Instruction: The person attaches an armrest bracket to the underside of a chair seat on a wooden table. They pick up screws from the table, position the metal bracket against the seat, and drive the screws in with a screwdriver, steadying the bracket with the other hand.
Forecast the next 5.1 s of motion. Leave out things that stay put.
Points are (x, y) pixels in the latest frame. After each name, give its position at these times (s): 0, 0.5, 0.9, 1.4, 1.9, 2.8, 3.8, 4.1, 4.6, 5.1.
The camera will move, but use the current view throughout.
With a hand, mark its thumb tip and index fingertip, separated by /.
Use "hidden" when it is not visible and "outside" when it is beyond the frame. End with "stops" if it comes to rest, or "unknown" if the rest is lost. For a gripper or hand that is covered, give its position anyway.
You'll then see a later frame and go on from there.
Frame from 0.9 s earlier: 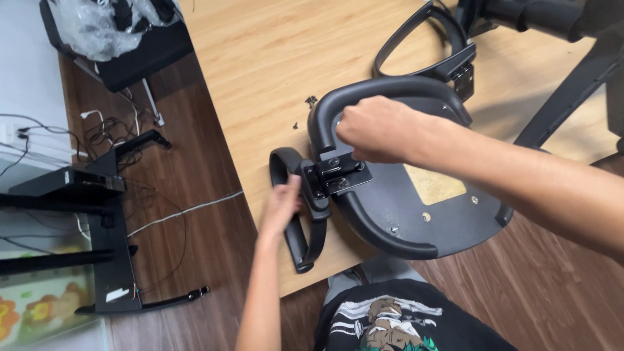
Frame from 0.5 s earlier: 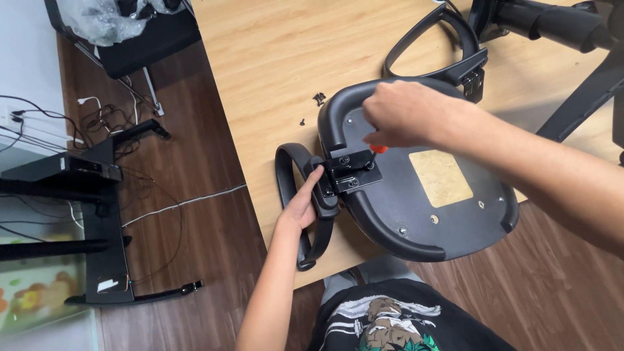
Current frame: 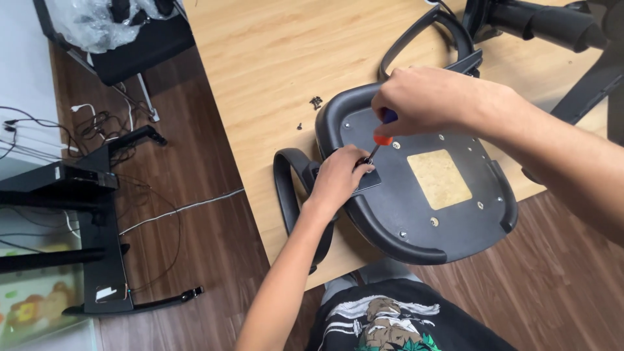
screwdriver with blue and orange handle: (384, 137) (371, 137) (362, 140) (362, 142) (362, 141) (365, 137) (363, 140) (357, 140) (363, 147) (379, 145)
black loop armrest with metal bracket: (308, 195) (322, 200) (320, 198) (317, 199) (319, 198) (319, 199) (319, 198) (319, 198) (323, 204) (323, 198)
left hand: (372, 165)/(365, 156) (297, 167)/(303, 180) (312, 168)/(335, 172) (310, 161)/(335, 166) (310, 161)/(336, 166) (310, 161)/(336, 167) (310, 161)/(334, 166) (312, 161)/(336, 166) (318, 166)/(344, 169) (319, 163)/(342, 169)
right hand: (382, 136)/(391, 118) (370, 140)/(379, 122) (362, 142)/(377, 126) (362, 141)/(378, 129) (360, 136)/(375, 129) (359, 129)/(378, 123) (355, 128)/(383, 121) (351, 133)/(380, 125) (367, 150)/(381, 129) (370, 135)/(411, 132)

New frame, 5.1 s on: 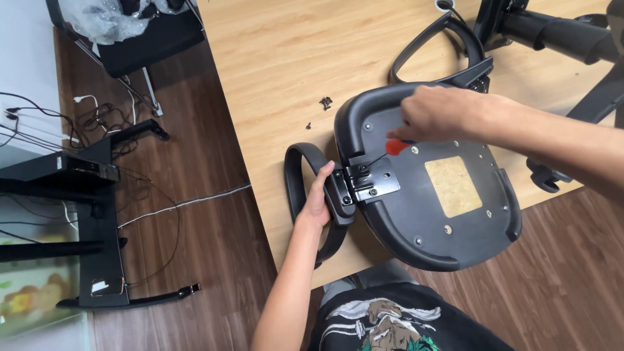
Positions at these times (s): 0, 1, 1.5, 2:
screwdriver with blue and orange handle: (395, 146) (371, 140) (376, 140) (396, 163)
right hand: (386, 135)/(427, 135) (361, 144)/(355, 121) (377, 130)/(382, 117) (412, 160)/(399, 147)

